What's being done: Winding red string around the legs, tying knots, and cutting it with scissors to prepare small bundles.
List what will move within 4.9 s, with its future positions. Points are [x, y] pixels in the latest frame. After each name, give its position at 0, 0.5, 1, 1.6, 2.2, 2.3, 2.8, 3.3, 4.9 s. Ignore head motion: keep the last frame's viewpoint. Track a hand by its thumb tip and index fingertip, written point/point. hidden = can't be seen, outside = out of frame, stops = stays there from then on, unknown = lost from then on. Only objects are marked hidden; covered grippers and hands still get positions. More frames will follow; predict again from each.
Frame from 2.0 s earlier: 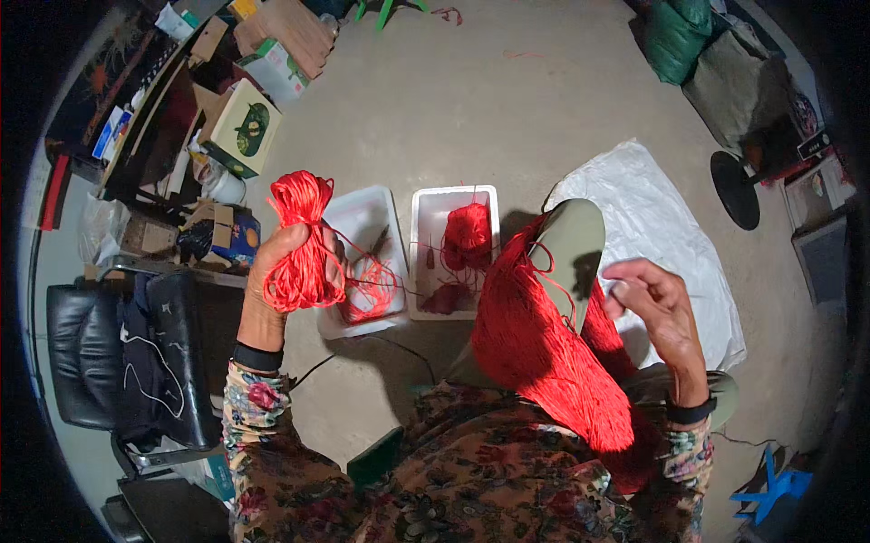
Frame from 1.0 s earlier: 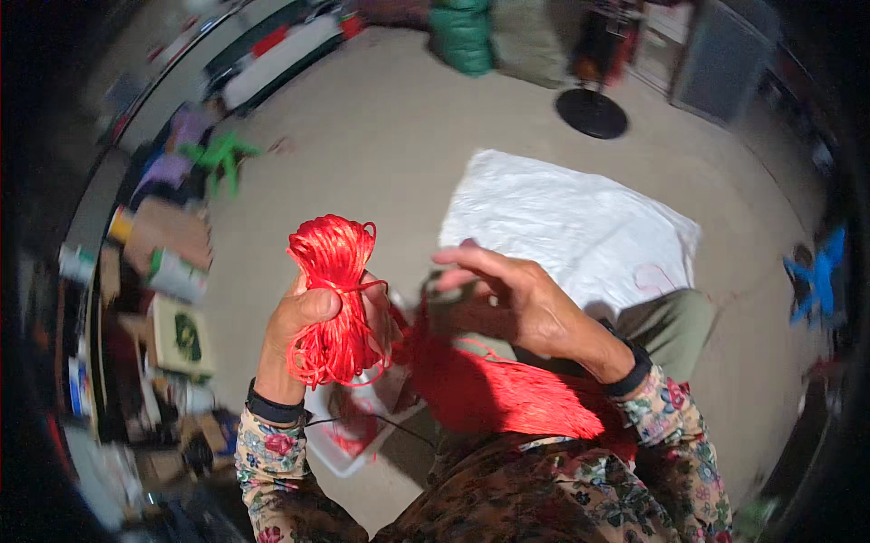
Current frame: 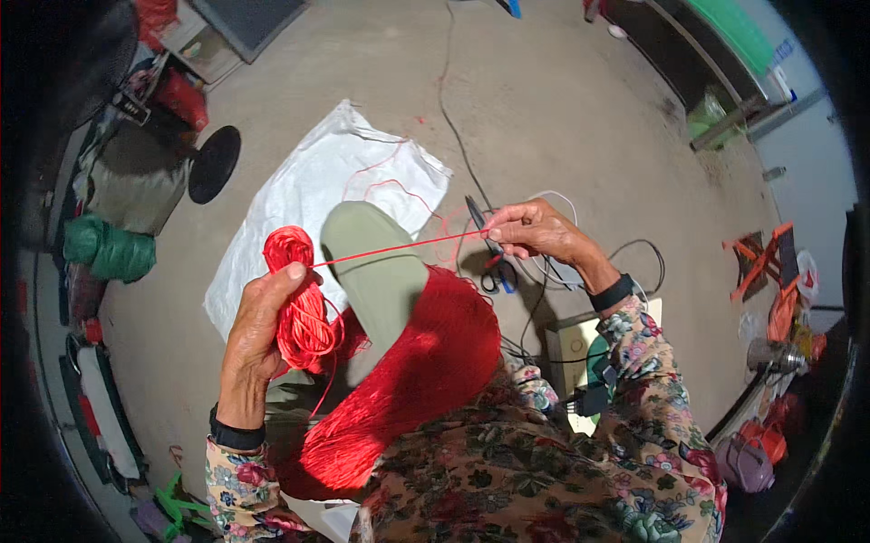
small red string bundle: [299, 299] [310, 286] [268, 297] [277, 301] [260, 248] [260, 241] [239, 226] [273, 241] [329, 230]
large scissors with blue and black handles: [492, 252] [492, 252] [502, 259] [500, 253] [494, 240] [496, 218] [398, 350] [398, 352] [416, 344]
left hand: [308, 271]/[317, 280] [319, 272]/[316, 276] [265, 274]/[275, 280] [266, 297]/[279, 281] [272, 247]/[263, 227] [269, 239]/[262, 220] [252, 227]/[243, 205] [295, 262]/[275, 221] [359, 273]/[340, 222]
right hand: [494, 234]/[491, 237] [494, 275]/[498, 280] [505, 284]/[515, 281] [499, 289]/[514, 275] [496, 264]/[498, 271] [499, 265]/[502, 266] [475, 444]/[447, 421] [461, 443]/[428, 425] [467, 438]/[437, 436]

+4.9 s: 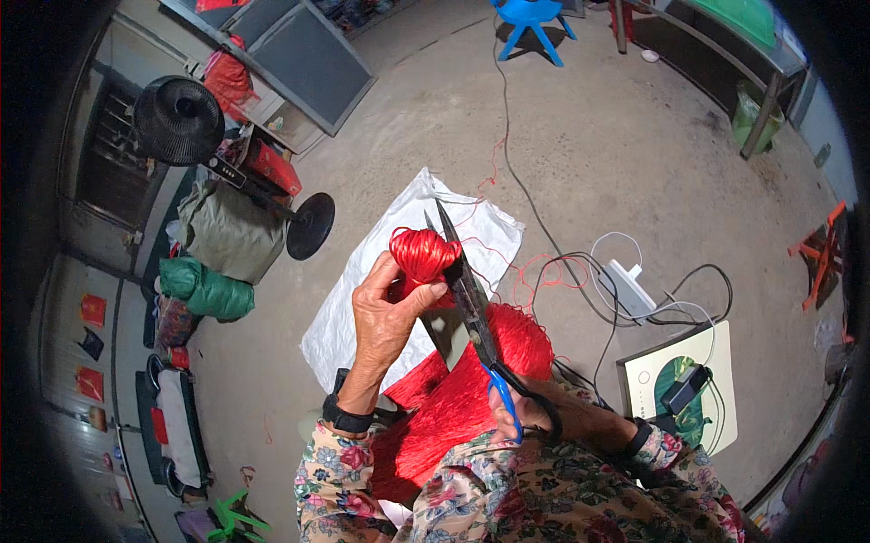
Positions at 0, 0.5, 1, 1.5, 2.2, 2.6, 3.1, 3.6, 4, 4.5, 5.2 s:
small red string bundle: [423, 262] [430, 259] [428, 257] [285, 300] [219, 463] [241, 484] [267, 509] [272, 518] [259, 498] [275, 473] [280, 467]
large scissors with blue and black handles: [483, 337] [488, 331] [496, 330] [594, 288] [575, 305] [581, 304] [571, 290] [577, 303] stops
long red string strand: hidden hidden hidden hidden hidden hidden hidden [533, 304] [540, 303] [672, 299] [666, 363]
left hand: [443, 288]/[430, 257] [453, 284]/[439, 254] [447, 282]/[434, 250] [273, 303]/[271, 287] [212, 450]/[215, 447] [245, 464]/[249, 463] [265, 477]/[269, 477] [270, 479]/[275, 480] [272, 468]/[276, 467] [278, 454]/[281, 452] [277, 456]/[281, 452]
right hand: [517, 403]/[499, 413] [517, 410]/[494, 407] [505, 405]/[508, 408] [581, 316]/[591, 325] [575, 335]/[590, 330] [582, 338]/[594, 329] [558, 320]/[568, 318] [541, 321]/[543, 317] [544, 318]/[550, 318] [685, 289]/[682, 295] [672, 375]/[674, 376]

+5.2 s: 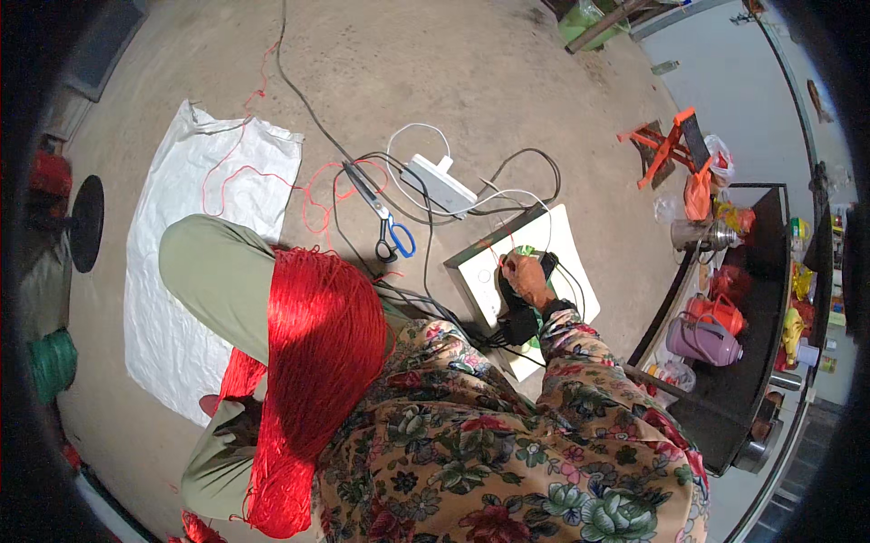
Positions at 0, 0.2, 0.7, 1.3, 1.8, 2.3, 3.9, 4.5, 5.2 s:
small red string bundle: [198, 529] outside outside outside outside outside outside [349, 524] [349, 524]
left hand: [187, 521]/[186, 512] outside outside outside outside outside outside [385, 525]/[382, 532] [213, 536]/[204, 530]
right hand: [507, 265]/[509, 266] [492, 265]/[498, 263] [381, 147]/[387, 144] [297, 165]/[303, 159] [284, 217]/[295, 206] [276, 248]/[287, 233] [301, 261]/[308, 248] unknown

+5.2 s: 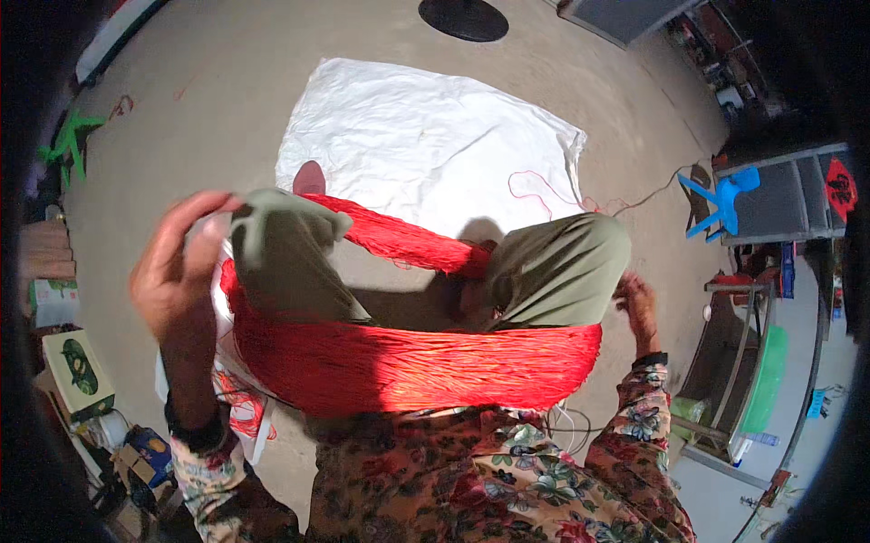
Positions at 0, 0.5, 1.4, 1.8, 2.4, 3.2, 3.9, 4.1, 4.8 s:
long red string strand: hidden hidden hidden [237, 276] [35, 238] [497, 23] [497, 25] [444, 56] outside
left hand: [213, 231]/[216, 203] [175, 256]/[187, 239] [283, 276]/[269, 255] [235, 293]/[243, 283] unknown
right hand: [628, 276]/[617, 277] [600, 256]/[592, 256] [528, 296]/[525, 290] [517, 289]/[510, 282] [224, 408]/[208, 370] [671, 181]/[658, 182] [686, 56]/[675, 52] [681, 76]/[677, 73] [567, 78]/[539, 105]

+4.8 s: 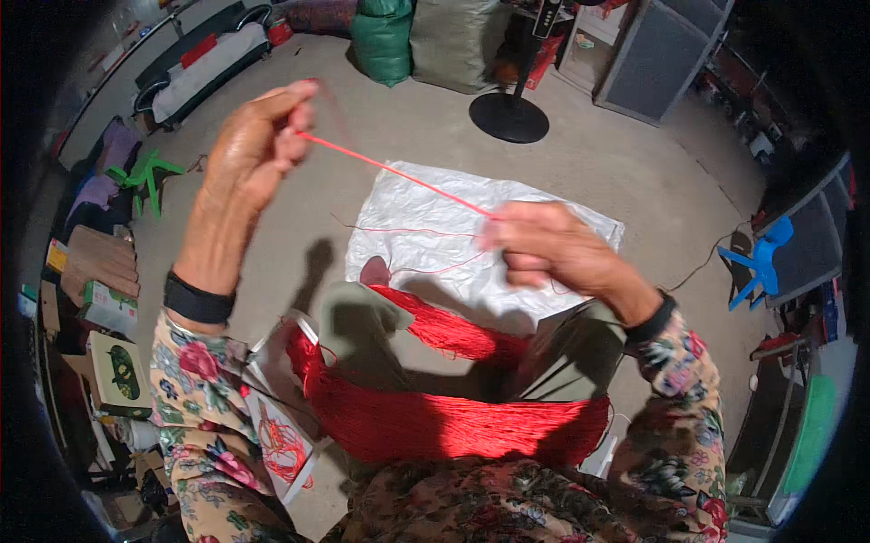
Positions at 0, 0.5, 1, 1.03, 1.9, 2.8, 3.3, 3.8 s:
long red string strand: [398, 172] [521, 207] [517, 178] [517, 180] [327, 204] [523, 202] [481, 178] [398, 255]
left hand: [297, 85]/[312, 91] [303, 107]/[308, 108] [521, 191]/[529, 205] [505, 194]/[512, 208] [311, 129]/[334, 144] [403, 124]/[399, 130] [407, 191]/[412, 199] [213, 253]/[220, 266]
right hand: [496, 233]/[486, 248] [709, 316]/[705, 325] [542, 154]/[534, 154] [551, 153]/[544, 149] [392, 217]/[373, 212] [657, 223]/[651, 227] [564, 148]/[556, 147] [551, 196]/[555, 205]

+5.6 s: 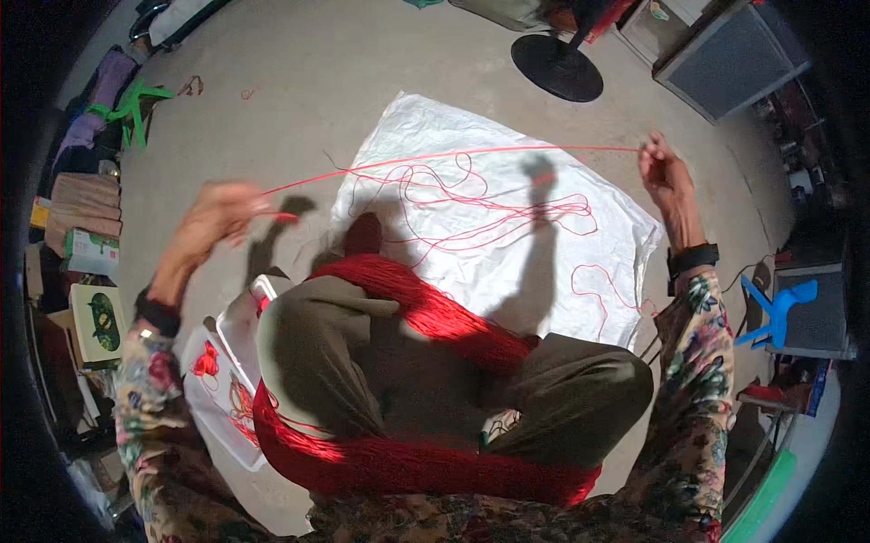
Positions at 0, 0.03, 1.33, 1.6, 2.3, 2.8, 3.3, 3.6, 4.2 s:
long red string strand: [455, 153] [443, 152] [478, 227] [520, 192] [447, 158] [289, 258] [348, 157] [541, 226] [603, 195]
left hand: [269, 200]/[274, 209] [229, 211]/[232, 220] [143, 110]/[152, 109] [376, 10]/[386, 38] [220, 213]/[221, 225] [143, 216]/[156, 250] unknown
right hand: [652, 140]/[645, 132] [660, 146]/[655, 139] [733, 358]/[725, 364] [696, 268]/[689, 275] [675, 162]/[675, 159] [480, 185]/[469, 195] [701, 328]/[688, 338] [742, 388]/[734, 387] [670, 186]/[651, 186]

